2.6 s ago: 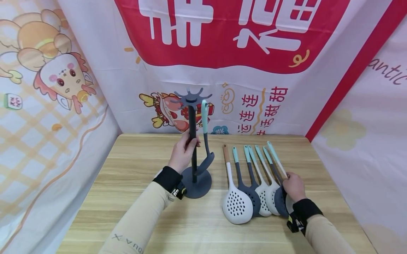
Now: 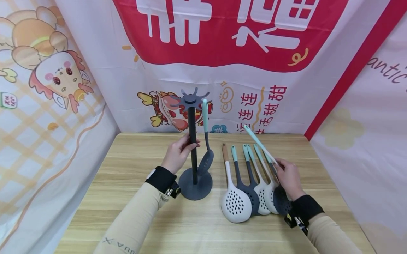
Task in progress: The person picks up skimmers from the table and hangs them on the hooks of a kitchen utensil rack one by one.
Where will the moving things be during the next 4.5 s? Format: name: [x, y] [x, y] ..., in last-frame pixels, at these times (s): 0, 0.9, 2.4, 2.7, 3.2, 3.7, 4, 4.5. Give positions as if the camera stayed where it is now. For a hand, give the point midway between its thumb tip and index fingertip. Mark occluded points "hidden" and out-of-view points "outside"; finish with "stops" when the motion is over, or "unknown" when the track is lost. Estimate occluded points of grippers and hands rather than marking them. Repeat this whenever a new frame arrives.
white skimmer with mint handle: [278, 164] [279, 158] [271, 158] [269, 158] [265, 156] [261, 153] [257, 151] [253, 149]
left hand: [195, 140] [195, 139] [197, 144] [196, 144] [194, 145] [199, 145] [201, 147] [202, 147]
right hand: [272, 160] [275, 156] [266, 156] [265, 156] [261, 156] [257, 155] [254, 154] [249, 154]

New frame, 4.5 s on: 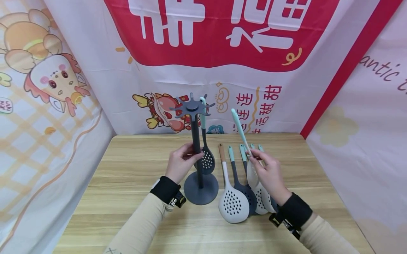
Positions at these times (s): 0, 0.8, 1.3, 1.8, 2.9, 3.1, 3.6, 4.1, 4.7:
white skimmer with mint handle: [249, 149] [242, 145] [239, 144] [236, 142] [235, 142] [235, 142] [233, 143] [231, 145] [228, 145]
right hand: [245, 154] [239, 151] [236, 150] [234, 149] [234, 149] [233, 149] [232, 149] [230, 151] [226, 152]

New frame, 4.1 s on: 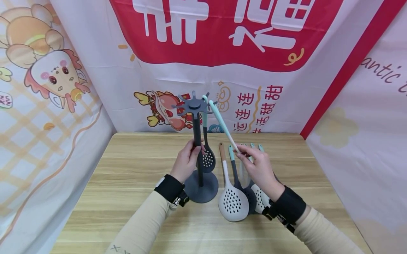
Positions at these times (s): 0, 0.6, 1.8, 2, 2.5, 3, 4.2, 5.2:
white skimmer with mint handle: [233, 144] [230, 144] [219, 145] [216, 144] stops
right hand: [232, 150] [228, 151] [217, 155] [216, 157] [215, 158] [214, 158] [245, 162] [264, 167]

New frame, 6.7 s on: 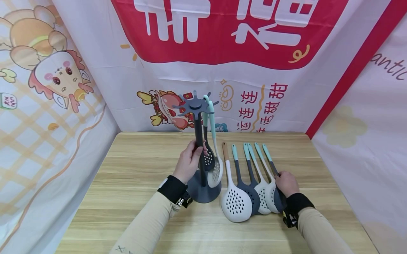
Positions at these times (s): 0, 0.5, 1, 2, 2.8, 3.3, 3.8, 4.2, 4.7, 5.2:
dark gray skimmer with mint handle: [277, 174] [278, 173] [279, 170] [278, 167] [276, 162] [274, 160] [272, 157] [268, 156] [264, 155] [260, 153]
right hand: [274, 178] [275, 176] [276, 172] [273, 167] [271, 161] [268, 157] [266, 155] [261, 154] [258, 154] [255, 153]

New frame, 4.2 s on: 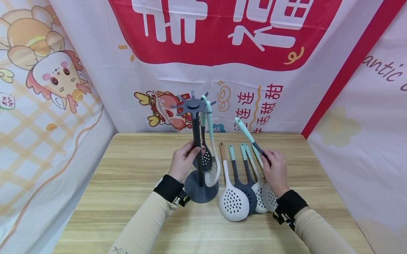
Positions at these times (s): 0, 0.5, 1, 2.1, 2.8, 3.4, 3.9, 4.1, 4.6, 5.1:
dark gray skimmer with mint handle: [265, 155] [260, 154] [257, 152] [252, 148] [246, 146] [243, 145] [242, 145] [241, 145] [239, 146] [236, 146]
right hand: [258, 153] [255, 153] [252, 152] [248, 151] [242, 148] [239, 149] [239, 149] [239, 149] [237, 150] [234, 152]

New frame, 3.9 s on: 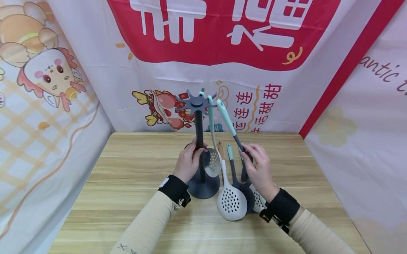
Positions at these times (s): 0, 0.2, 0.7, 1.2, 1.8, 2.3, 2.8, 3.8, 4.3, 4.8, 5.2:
dark gray skimmer with mint handle: [240, 145] [240, 145] [237, 145] [234, 146] [229, 147] [223, 147] [220, 147] [216, 145] stops
right hand: [237, 149] [237, 149] [235, 150] [232, 151] [226, 152] [221, 155] [219, 156] [232, 158] [240, 160] [255, 167] [260, 171]

